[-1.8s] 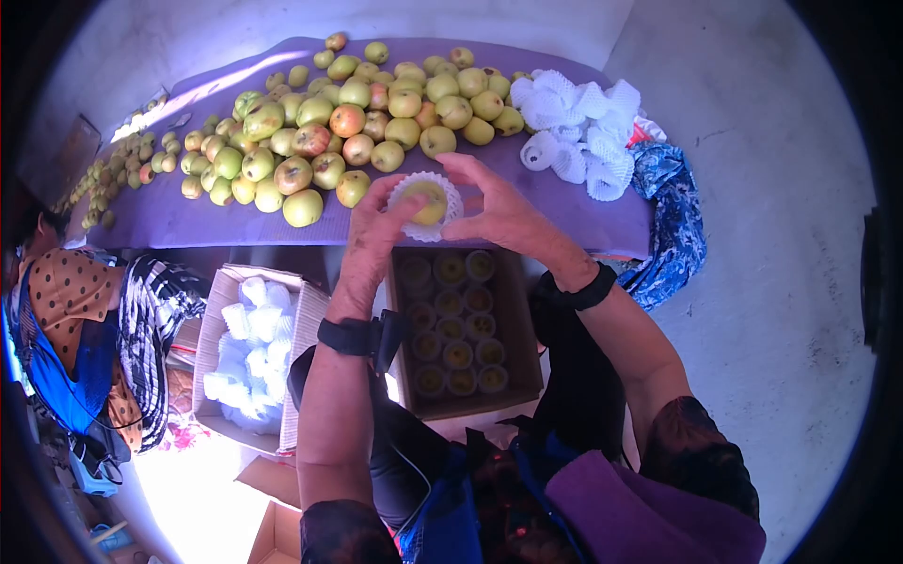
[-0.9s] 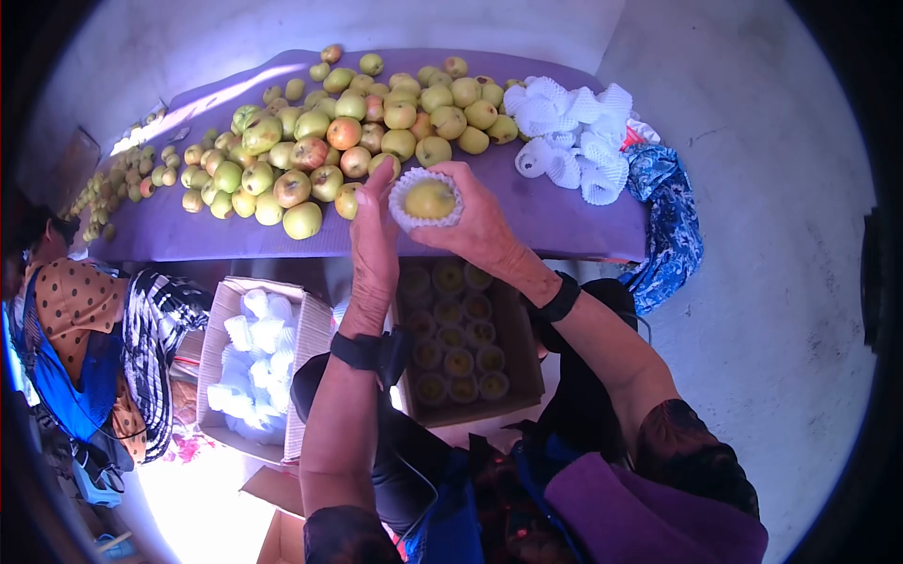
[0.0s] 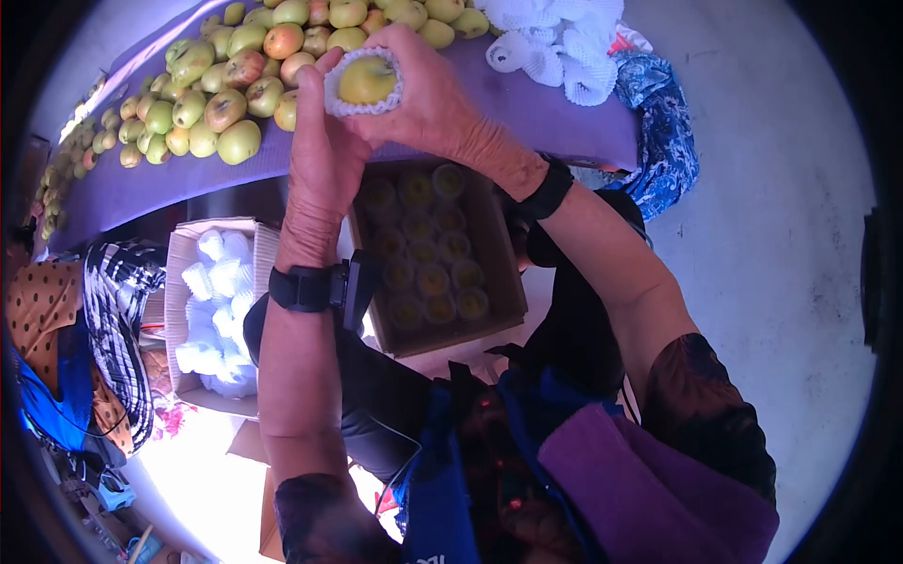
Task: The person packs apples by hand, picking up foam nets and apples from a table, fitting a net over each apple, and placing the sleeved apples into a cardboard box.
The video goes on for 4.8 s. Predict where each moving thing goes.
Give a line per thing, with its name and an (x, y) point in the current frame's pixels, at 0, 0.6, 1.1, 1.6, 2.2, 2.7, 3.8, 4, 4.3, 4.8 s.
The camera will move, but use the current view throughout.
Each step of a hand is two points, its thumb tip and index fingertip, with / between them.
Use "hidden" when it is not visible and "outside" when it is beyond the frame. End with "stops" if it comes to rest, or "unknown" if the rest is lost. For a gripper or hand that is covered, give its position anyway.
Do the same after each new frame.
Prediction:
yellow apple in white foam net: (364, 82) (357, 106) (366, 124) (367, 142) (400, 221) (385, 229) stops
left hand: (297, 68)/(352, 54) (355, 94)/(352, 74) (368, 95)/(369, 68) (350, 91)/(371, 74) (228, 113)/(245, 99) (206, 120)/(233, 107) (315, 124)/(324, 131) (321, 125)/(330, 135) (340, 128)/(342, 136) (352, 149)/(344, 135)
right hand: (353, 122)/(368, 49) (379, 108)/(382, 60) (374, 108)/(364, 102) (361, 112)/(362, 98) (404, 220)/(410, 215) (388, 233)/(391, 231) (380, 235)/(393, 224) (378, 236)/(390, 229) (380, 238)/(397, 223) (381, 243)/(393, 223)

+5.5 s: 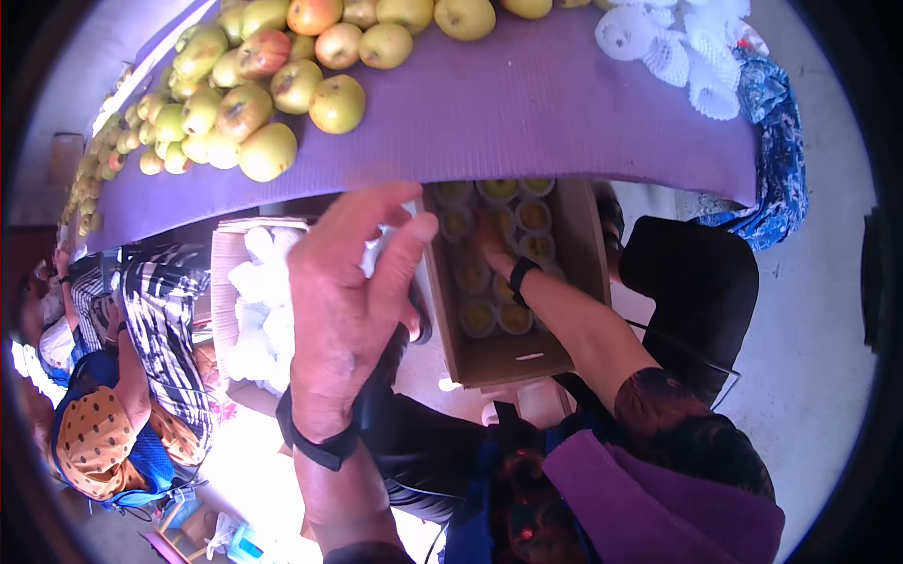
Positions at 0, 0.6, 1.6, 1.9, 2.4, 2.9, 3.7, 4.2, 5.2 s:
yellow-green apple with dark spots: (337, 104) (337, 104) (329, 115) (366, 158) (430, 140) (450, 131) (504, 128) (535, 143) (512, 125)
white foam net: (624, 32) (624, 32) (624, 32) (624, 32) (621, 36) (559, 33) (521, 104) (513, 87) (521, 95)
left hand: (422, 225)/(415, 200) (372, 219)/(351, 247) (273, 159)/(273, 145) (346, 148)/(364, 131) (402, 124)/(420, 122) (420, 124)/(441, 113) (490, 123)/(488, 103) (538, 152)/(519, 112) (533, 143)/(493, 100)
right hand: (458, 237)/(467, 203) (456, 279)/(456, 268) (337, 139)/(325, 81) (377, 203)/(343, 109) (641, 24)/(658, 7) (590, 68)/(596, 30) (560, 136)/(558, 110) (544, 123)/(551, 95) (552, 111)/(556, 79)

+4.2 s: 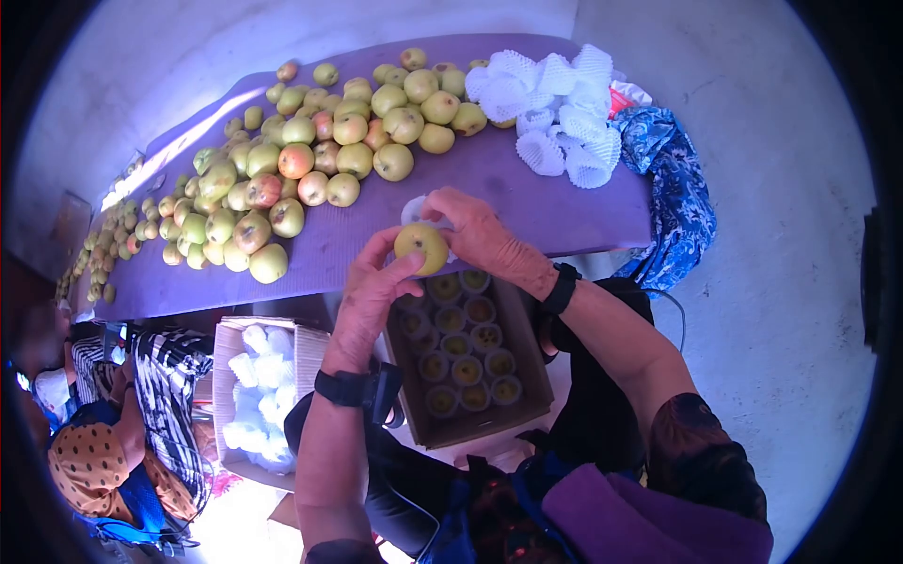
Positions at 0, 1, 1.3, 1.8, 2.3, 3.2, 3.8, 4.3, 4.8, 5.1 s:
yellow-green apple with dark spots: (420, 248) (405, 240) (404, 241) (411, 244) (419, 243) (429, 237) (425, 260) (409, 244) (418, 248) (423, 254)
white foam net: (420, 213) (425, 218) (430, 222) (421, 210) (418, 208) (417, 239) (421, 261) (409, 248) (419, 251) (422, 255)
left hand: (415, 253)/(412, 231) (411, 248)/(395, 227) (413, 253)/(394, 225) (422, 268)/(396, 225) (430, 265)/(407, 220) (405, 261)/(396, 235) (417, 257)/(414, 245) (397, 241)/(399, 231) (412, 250)/(406, 226) (420, 253)/(413, 233)
right hand: (432, 235)/(431, 216) (436, 225)/(439, 204) (441, 229)/(447, 209) (431, 226)/(425, 207) (434, 238)/(423, 221) (439, 239)/(427, 203) (431, 258)/(417, 220) (441, 244)/(422, 221) (453, 247)/(429, 223) (454, 245)/(431, 220)

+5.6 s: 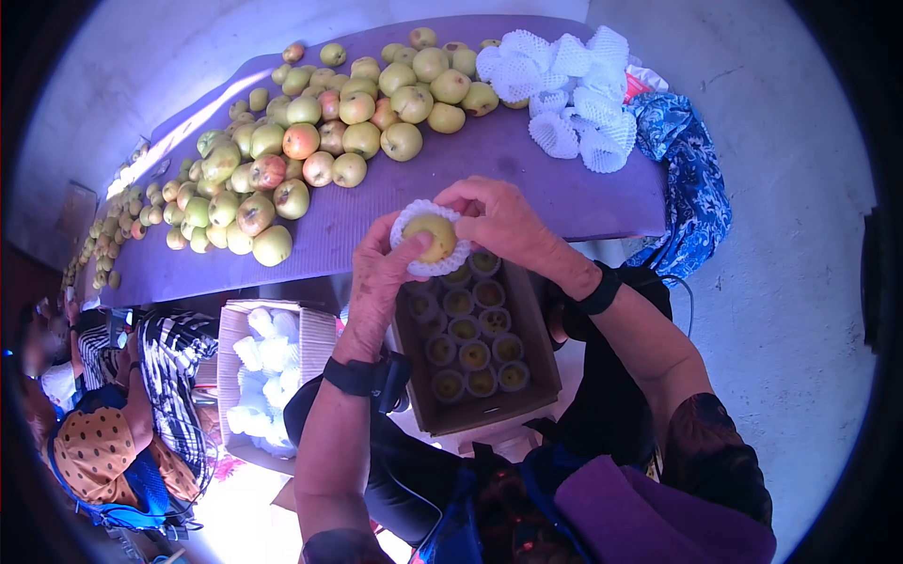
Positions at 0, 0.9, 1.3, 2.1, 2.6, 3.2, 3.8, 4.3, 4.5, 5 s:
yellow-green apple with dark spots: (429, 238) (421, 228) (425, 213) (412, 235) (406, 232) (390, 243) (419, 256) (434, 265) (445, 307) (451, 305)
white foam net: (429, 240) (422, 232) (427, 217) (411, 238) (403, 236) (388, 247) (406, 268) (413, 272) (432, 310) (450, 307)
left hand: (424, 234)/(417, 216) (403, 219)/(420, 213) (381, 221)/(409, 198) (356, 218)/(405, 189) (360, 224)/(388, 197) (350, 211)/(383, 202) (394, 228)/(423, 236) (348, 224)/(372, 243) (331, 240)/(346, 255) (334, 286)/(337, 295)
right hand: (456, 227)/(444, 207) (422, 280)/(414, 177) (420, 264)/(426, 155) (399, 285)/(401, 186) (387, 284)/(395, 188) (420, 292)/(389, 166) (424, 293)/(388, 242) (434, 294)/(405, 246) (452, 330)/(425, 291) (461, 316)/(449, 293)

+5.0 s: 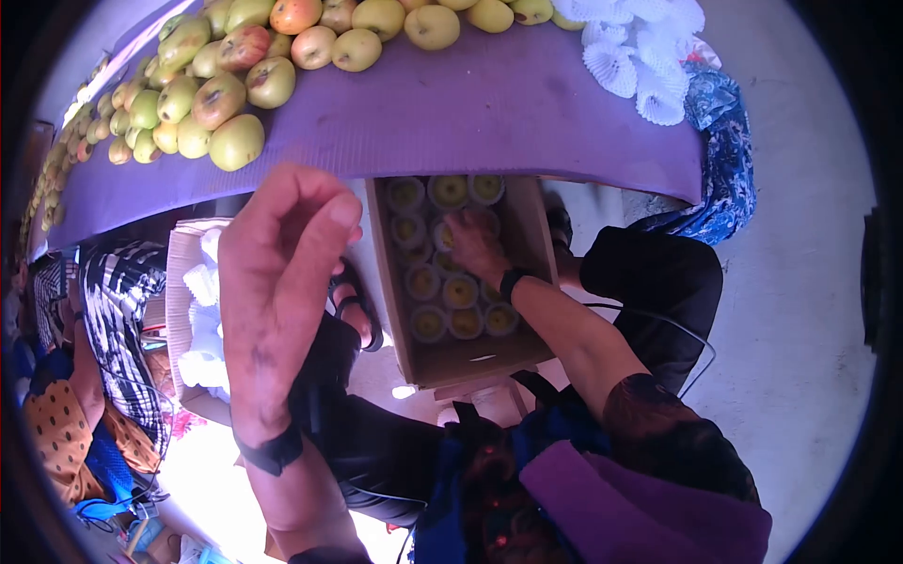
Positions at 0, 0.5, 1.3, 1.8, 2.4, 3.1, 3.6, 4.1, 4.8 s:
pale yellow apple: (357, 49) (357, 49) (357, 49) (357, 49) (357, 49) (347, 51) (361, 63) (416, 133) (496, 134)
left hand: (351, 198)/(349, 215) (415, 249)/(394, 230) (444, 253)/(433, 234) (437, 249)/(425, 231) (410, 217)/(408, 209) (409, 216)/(396, 202) (381, 191)/(367, 164) (446, 171)/(411, 84) (541, 184)/(507, 102)
right hand: (457, 247)/(446, 218) (451, 243)/(444, 218) (445, 241)/(455, 208) (446, 244)/(461, 212) (454, 243)/(455, 228) (343, 70)/(342, 28) (363, 70)/(364, 40) (438, 139)/(433, 106) (625, 71)/(624, 59)

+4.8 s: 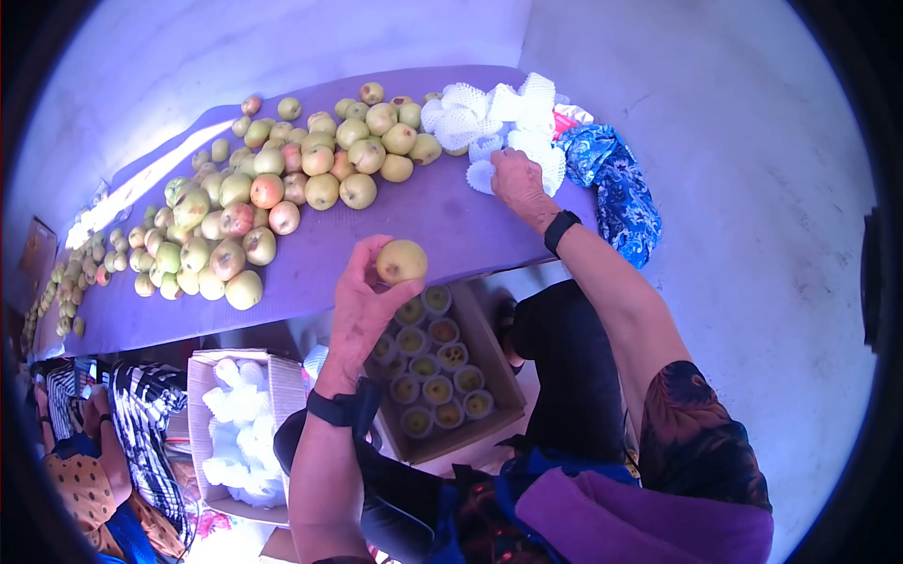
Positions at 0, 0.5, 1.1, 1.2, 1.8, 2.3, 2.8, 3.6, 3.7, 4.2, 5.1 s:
pale yellow apple: (402, 262) (408, 257) (399, 271) (395, 268) (375, 262) (367, 258) (383, 248) (384, 269) (384, 269) (381, 270) (366, 267)
white foam net: (483, 176) (388, 234) (390, 240) (391, 240) (389, 249) (382, 247) (384, 244) (385, 272) (385, 272) (385, 273) (370, 267)
left hand: (422, 287)/(394, 244) (420, 279)/(397, 238) (412, 295)/(392, 247) (411, 294)/(390, 249) (391, 278)/(355, 247) (382, 264)/(349, 254) (377, 265)/(360, 245) (362, 265)/(361, 266) (357, 265)/(356, 268) (371, 263)/(376, 254) (350, 259)/(348, 246)
right hand: (498, 175)/(496, 165) (405, 236)/(404, 223) (412, 244)/(396, 235) (412, 245)/(396, 233) (407, 241)/(406, 233) (390, 277)/(380, 234) (386, 260)/(385, 222) (393, 273)/(379, 234) (393, 274)/(380, 233) (389, 268)/(380, 231) (415, 266)/(392, 215)

